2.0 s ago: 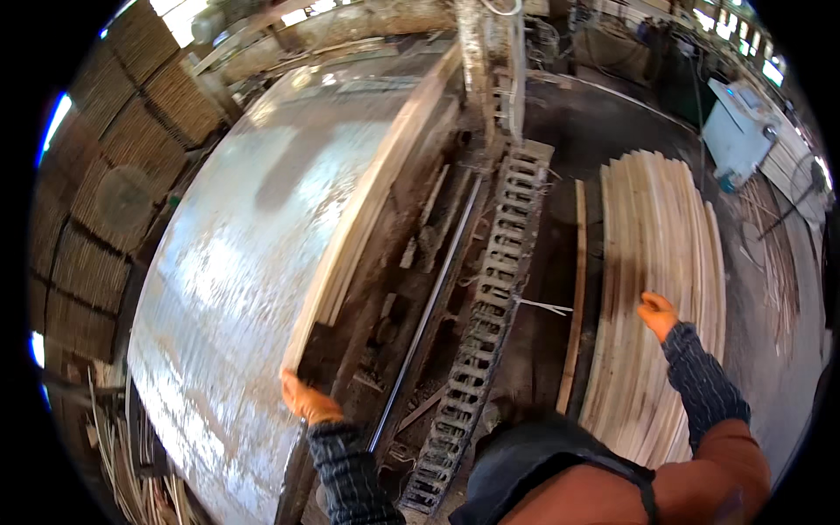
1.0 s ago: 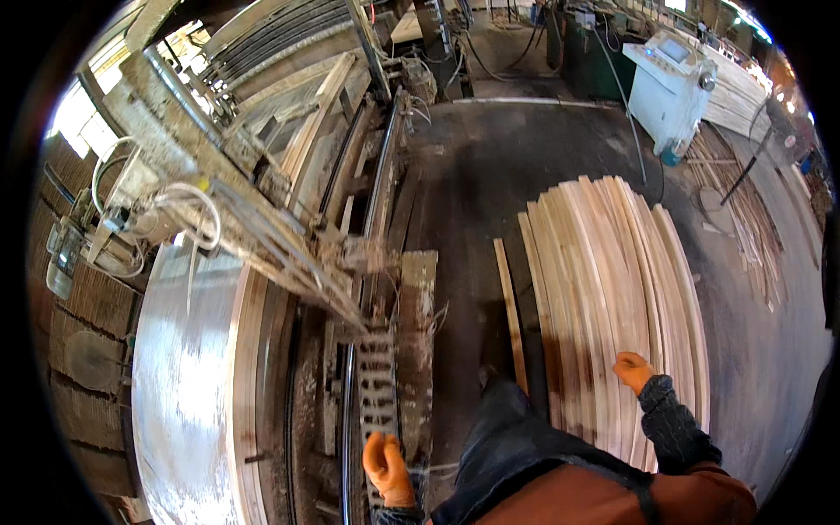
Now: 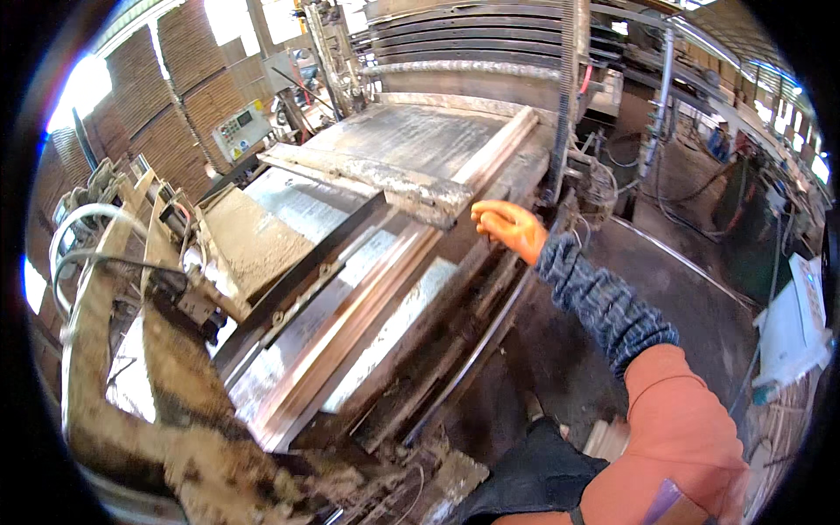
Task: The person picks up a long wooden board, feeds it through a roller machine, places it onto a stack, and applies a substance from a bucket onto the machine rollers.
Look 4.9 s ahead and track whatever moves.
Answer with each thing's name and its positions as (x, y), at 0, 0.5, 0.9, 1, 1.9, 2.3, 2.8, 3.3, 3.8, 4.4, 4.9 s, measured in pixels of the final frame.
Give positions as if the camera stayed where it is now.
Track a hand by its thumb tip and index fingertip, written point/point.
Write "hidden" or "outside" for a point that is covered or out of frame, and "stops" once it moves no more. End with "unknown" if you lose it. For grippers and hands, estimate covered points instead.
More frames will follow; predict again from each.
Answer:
long wooden board: (361, 308) (377, 306) (371, 324) (382, 330) (263, 402) (263, 402) (263, 402) (263, 402) (263, 402) (263, 402) hidden
left hand: outside/(411, 524) (471, 508)/(462, 507) (494, 481)/(486, 479) (489, 473)/(480, 473) (508, 515)/(501, 514) outside outside outside unknown
right hand: (485, 218)/(475, 212) (442, 178)/(449, 184) (437, 194)/(446, 197) (450, 199)/(459, 204) (483, 276)/(465, 269) outside unknown

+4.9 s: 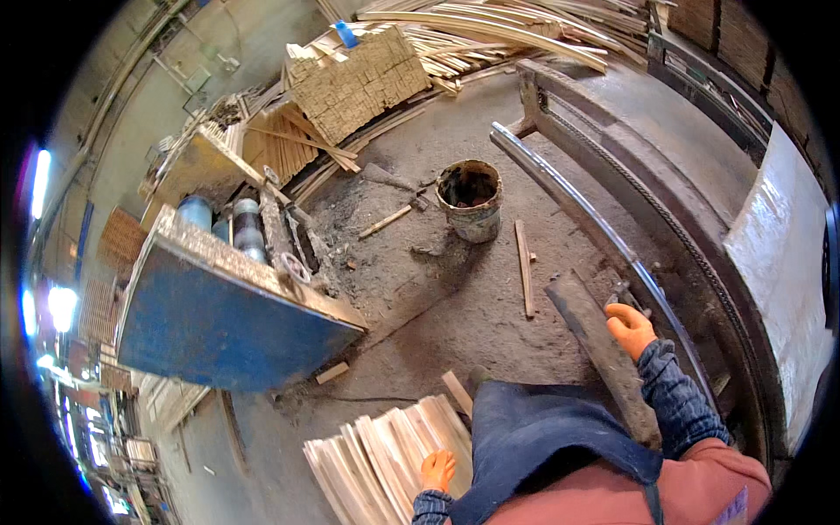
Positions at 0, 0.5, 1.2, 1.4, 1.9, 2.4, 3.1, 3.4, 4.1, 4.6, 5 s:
glue-crusted bucket: (470, 199) (470, 199) (470, 199) (475, 201) (473, 197) (470, 192) (474, 198) (448, 194) (364, 141) (393, 107) (428, 78)
left hand: (444, 451)/(446, 450) (347, 340)/(349, 343) (376, 268)/(377, 281) (366, 249)/(367, 259) (410, 218)/(412, 225) (447, 173)/(445, 182) (455, 195)/(450, 200) (426, 198)/(418, 211) (351, 138)/(360, 144) (381, 106)/(384, 112) (418, 75)/(417, 82)
right hand: (609, 320)/(608, 307) (520, 212)/(521, 216) (488, 201)/(491, 214) (484, 218)/(484, 232) (488, 209)/(484, 222) (496, 211)/(501, 227) (506, 213)/(514, 229) (507, 181)/(515, 195) (490, 92)/(495, 99) (479, 60)/(483, 63) (500, 62)/(506, 68)

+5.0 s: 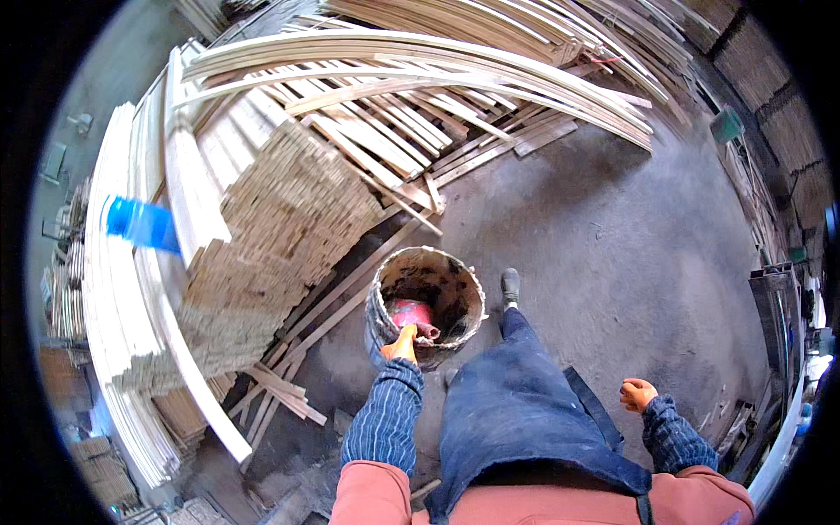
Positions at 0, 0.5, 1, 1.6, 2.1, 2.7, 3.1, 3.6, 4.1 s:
glue-crusted bucket: (424, 306) (505, 207) (514, 197) (512, 198) (499, 178) (509, 182) (509, 180) (513, 185) (496, 182)
red plastic scoop: (412, 316) (412, 316) (513, 217) (516, 191) (550, 185) (516, 198) (540, 202) (521, 240) (577, 199)
left hand: (409, 326)/(405, 333) (486, 226)/(463, 236) (492, 203)/(476, 199) (480, 206)/(471, 189) (480, 164)/(464, 163) (508, 164)/(491, 153) (513, 163)/(498, 150) (509, 167)/(498, 152) (474, 148)/(463, 150)
right hand: (623, 385)/(622, 380) (554, 212)/(548, 211) (499, 220)/(503, 229) (516, 176)/(503, 176) (548, 178)/(544, 186) (536, 185)/(535, 186) (566, 191)/(564, 197) (552, 222)/(551, 221) (578, 187)/(582, 194)

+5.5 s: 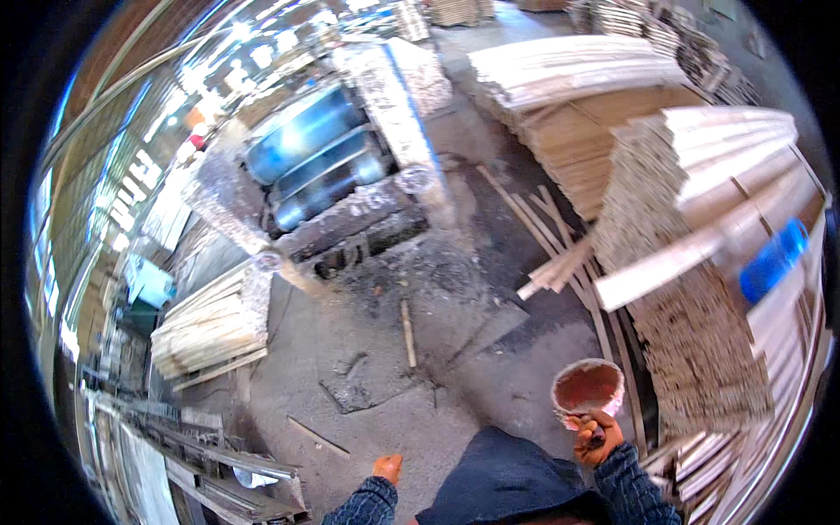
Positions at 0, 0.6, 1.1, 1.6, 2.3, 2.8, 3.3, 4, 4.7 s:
red plastic scoop: (587, 392) (440, 241) (282, 52) (302, 112) (288, 105) (292, 126) (297, 120) (308, 111) (317, 105)
left hand: (399, 457)/(403, 464) (436, 444)/(432, 441) (404, 396)/(405, 399) (376, 375)/(377, 378) (375, 375)/(378, 379) (379, 378)/(377, 380) (381, 389)/(387, 392) (376, 391)/(373, 388) (358, 376)/(360, 379)
right hand: (595, 411)/(577, 415) (447, 250)/(450, 255) (291, 89)/(297, 84) (318, 139)/(322, 136) (301, 123)/(303, 114) (305, 144)/(306, 137) (305, 130)/(303, 126) (318, 131)/(320, 127) (327, 129)/(330, 127)

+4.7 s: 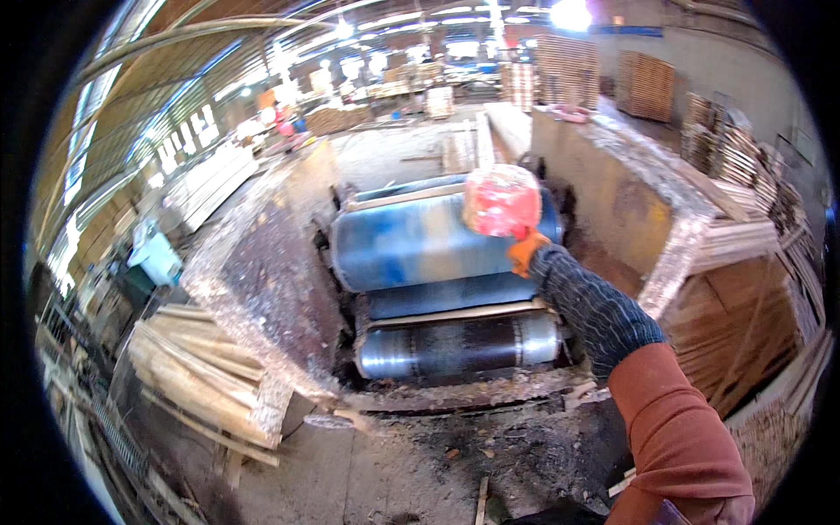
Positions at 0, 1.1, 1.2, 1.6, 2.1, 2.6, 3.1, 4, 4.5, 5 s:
red plastic scoop: (501, 202) (573, 157) (501, 180) (205, 215) (206, 224) (211, 224) (211, 224) (211, 224) hidden hidden
right hand: (511, 259)/(514, 253) (622, 179)/(573, 201) (557, 190)/(503, 227) (222, 188)/(197, 224) (215, 194)/(202, 225) (326, 363)/(320, 381) (524, 440)/(526, 448) (308, 488)/(317, 479) (271, 440)/(280, 436) (253, 416)/(264, 414)

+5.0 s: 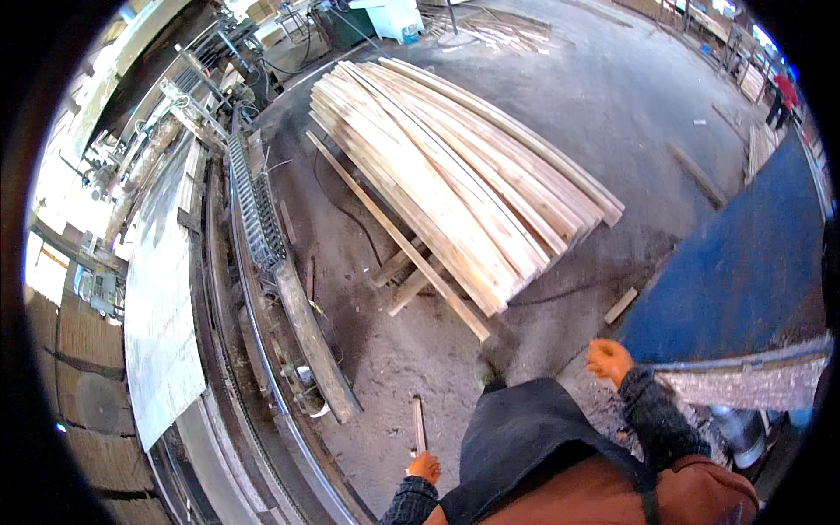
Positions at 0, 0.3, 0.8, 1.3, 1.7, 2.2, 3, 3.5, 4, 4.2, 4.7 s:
left hand: (430, 452)/(433, 452) (395, 399)/(399, 398) (403, 415)/(409, 413) (396, 378)/(406, 374) (409, 401)/(417, 400) (409, 408)/(415, 407) (407, 401)/(413, 398) (403, 398)/(414, 395) (406, 393)/(418, 393) (413, 384)/(422, 386) (450, 362)/(451, 357)
right hand: (591, 354)/(590, 346) (566, 342)/(568, 334) (565, 335)/(563, 336) (571, 320)/(569, 320) (569, 323)/(568, 321) (560, 325)/(563, 320) (563, 336)/(563, 337) (566, 335)/(566, 335) (576, 349)/(575, 349) (587, 348)/(583, 351) (594, 277)/(594, 281)

